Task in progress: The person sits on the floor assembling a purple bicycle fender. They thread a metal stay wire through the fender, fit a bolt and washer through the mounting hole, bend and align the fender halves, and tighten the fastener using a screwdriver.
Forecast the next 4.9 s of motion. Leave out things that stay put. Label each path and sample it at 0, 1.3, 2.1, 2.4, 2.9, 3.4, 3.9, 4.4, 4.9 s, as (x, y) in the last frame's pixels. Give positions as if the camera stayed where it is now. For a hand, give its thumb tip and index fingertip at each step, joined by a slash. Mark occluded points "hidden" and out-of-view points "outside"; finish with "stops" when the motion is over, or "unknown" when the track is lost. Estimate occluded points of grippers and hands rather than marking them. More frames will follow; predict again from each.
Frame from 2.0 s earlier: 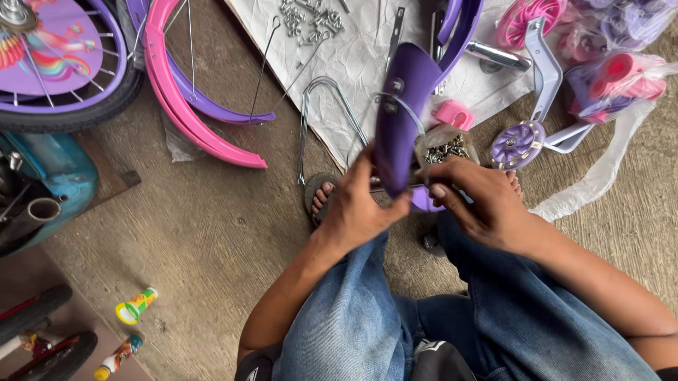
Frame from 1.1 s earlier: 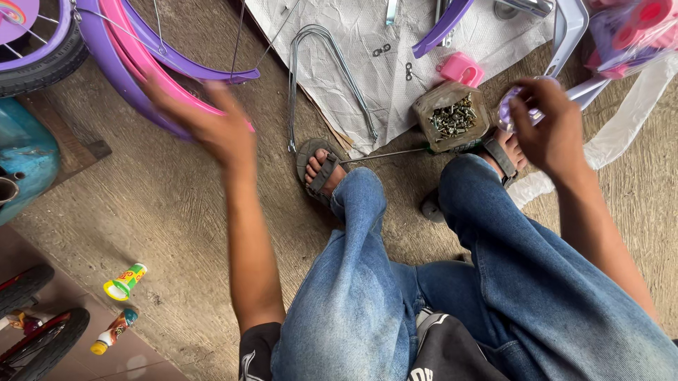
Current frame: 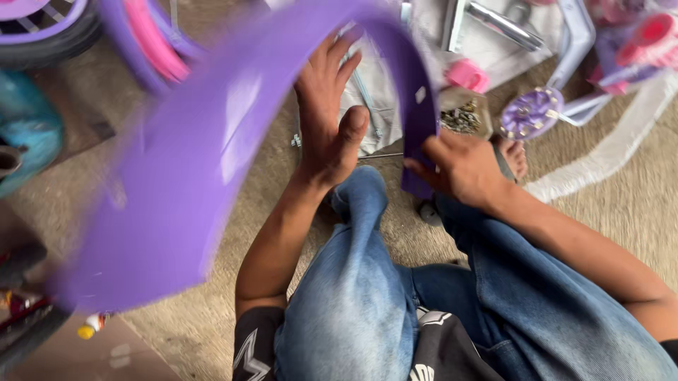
purple plastic fender: (275, 53) (448, 43) (427, 94) (419, 100) (422, 97) (392, 100) (381, 103) (238, 56) (385, 133)
small two-hole metal clip: (425, 64) (425, 64) (425, 64) (425, 64) (425, 64) (425, 64) (425, 64) (425, 64) (432, 92)
left hand: (349, 111)/(300, 33) (416, 71)/(442, 44) (473, 130)/(447, 78) (497, 165)/(464, 81) (497, 127)/(462, 78) (328, 53)/(413, 76) (287, 52)/(397, 53) (162, 95)/(310, 92) (399, 60)/(433, 122)
right hand: (408, 162)/(429, 153) (444, 149)/(484, 106) (455, 130)/(449, 91) (446, 157)/(445, 123) (449, 131)/(461, 100) (417, 179)/(422, 94) (413, 186)/(408, 111) (429, 116)/(420, 89) (390, 51)/(406, 21)

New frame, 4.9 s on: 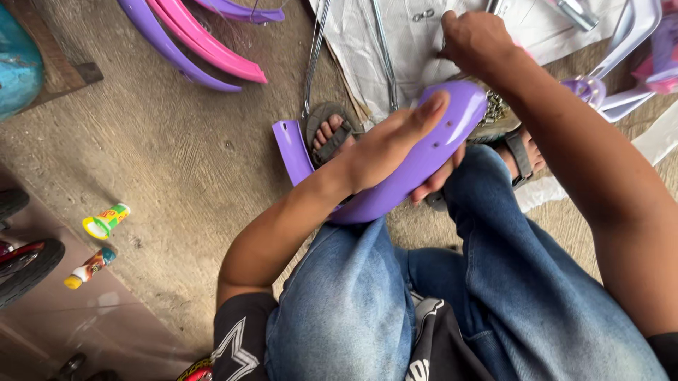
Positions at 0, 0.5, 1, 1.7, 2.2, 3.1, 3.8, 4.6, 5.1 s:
purple plastic fender: (408, 175) (419, 152) (420, 161) (415, 164) (319, 165) (325, 182) (326, 212) (349, 215) (352, 209)
small two-hole metal clip: (438, 87) (441, 117) (446, 155) (442, 166) (328, 163) (342, 137) (355, 176) (390, 199) (385, 205)
U-shaped metal stay wire: hidden hidden hidden hidden (380, 49) hidden (394, 174) (397, 192) (395, 196)
left hand: (434, 99)/(456, 157) (435, 138)/(453, 104) (433, 148)/(445, 138) (444, 181)/(439, 130) (342, 177)/(351, 124) (344, 151)/(374, 126) (355, 187)/(389, 157) (389, 205)/(411, 192) (383, 219)/(408, 193)
right hand: (418, 52)/(441, 20) (549, 106)/(524, 112) (469, 143)/(462, 128) (461, 155)/(477, 133) (351, 50)/(372, 24) (507, 64)/(458, 50) (451, 187)/(430, 183) (417, 187)/(416, 175) (416, 188)/(420, 180)

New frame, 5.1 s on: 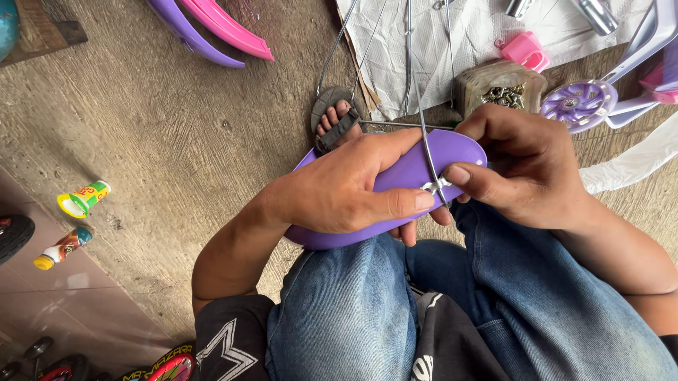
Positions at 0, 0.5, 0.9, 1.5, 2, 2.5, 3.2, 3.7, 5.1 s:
purple plastic fender: (387, 190) (381, 187) (381, 183) (375, 177) (377, 191) (394, 196) (392, 184) stops
small two-hole metal clip: (436, 185) (433, 186) (432, 185) (418, 171) (405, 182) (423, 210) (418, 194) stops
U-shaped metal stay wire: (435, 178) (431, 178) (429, 178) (407, 170) (393, 180) (414, 200) (409, 187) stops
left hand: (432, 201)/(452, 175) (430, 196)/(453, 173) (429, 195)/(459, 169) (414, 182)/(435, 164) (402, 192)/(420, 178) (422, 214)/(429, 211) (418, 199)/(430, 192) stops
right hand: (455, 171)/(459, 162) (452, 172)/(461, 163) (453, 171)/(460, 162) (594, 73)/(599, 57) (548, 106)/(551, 106) (486, 139)/(481, 112) (475, 142)/(470, 116) (487, 135)/(480, 82) (554, 120)/(546, 93)

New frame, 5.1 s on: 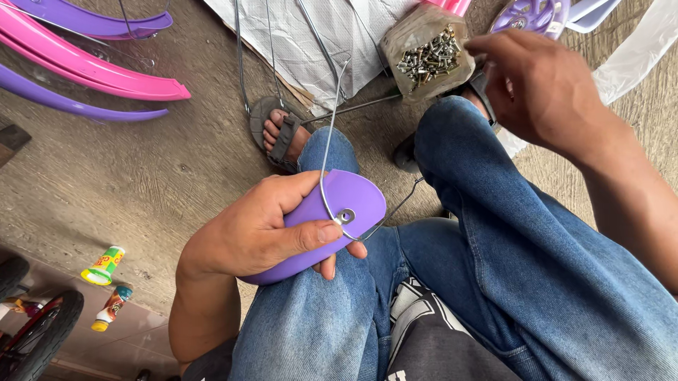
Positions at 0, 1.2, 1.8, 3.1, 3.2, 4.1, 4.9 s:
right hand: (493, 73)/(472, 47) (493, 98)/(470, 60) (448, 120)/(443, 68) (462, 88)/(443, 56) (454, 80)/(438, 41) (447, 69)/(436, 23) (450, 68)/(415, 32)

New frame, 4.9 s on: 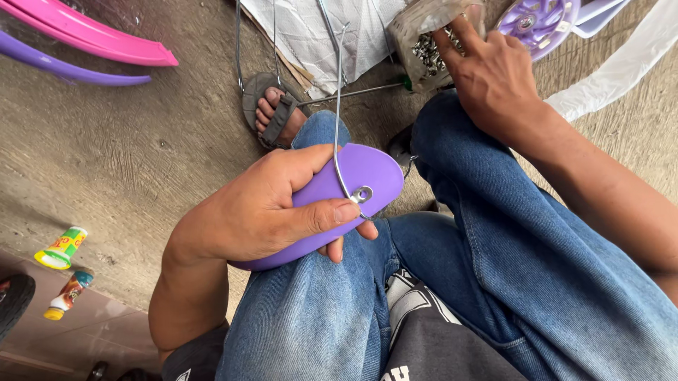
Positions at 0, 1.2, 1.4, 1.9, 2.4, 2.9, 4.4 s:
small two-hole metal clip: (359, 196) (362, 196) (362, 195) (365, 190) (368, 188) (369, 185) (367, 179)
U-shaped metal stay wire: (346, 193) (350, 193) (350, 192) (352, 187) (355, 185) (356, 181) (353, 172)
small silver bolt: hidden hidden hidden hidden (476, 79) hidden (371, 173)
left hand: (354, 209)/(372, 193) (358, 209)/(373, 194) (357, 210)/(375, 193) (356, 206)/(374, 190) (358, 205)/(377, 192) (358, 202)/(377, 183) (361, 197)/(381, 179)
right hand: (460, 59)/(429, 18) (459, 50)/(424, 12) (457, 52)/(430, 16) (472, 78)/(483, 66) (485, 84)/(484, 64) (431, 197)/(417, 182) (393, 188)/(378, 167)

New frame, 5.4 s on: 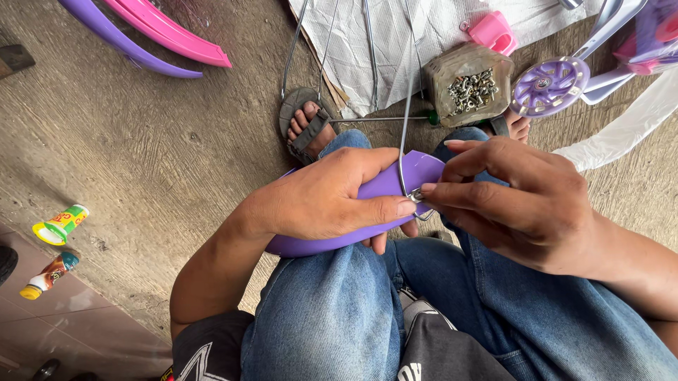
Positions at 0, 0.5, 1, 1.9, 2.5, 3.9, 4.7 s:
U-shaped metal stay wire: (404, 188) (404, 186) (398, 185) (398, 186) (403, 195) (401, 202) (398, 202)
left hand: (411, 208)/(419, 198) (412, 205)/(421, 194) (406, 204)/(411, 197) (402, 198)/(413, 199) (402, 208)/(408, 213) (393, 218)/(407, 165) (398, 214)/(410, 197)
right hand: (437, 207)/(429, 189) (433, 215)/(423, 192) (436, 226)/(420, 195) (434, 213)/(417, 194) (431, 225)/(423, 196) (414, 233)/(424, 202) (418, 227)/(416, 200)

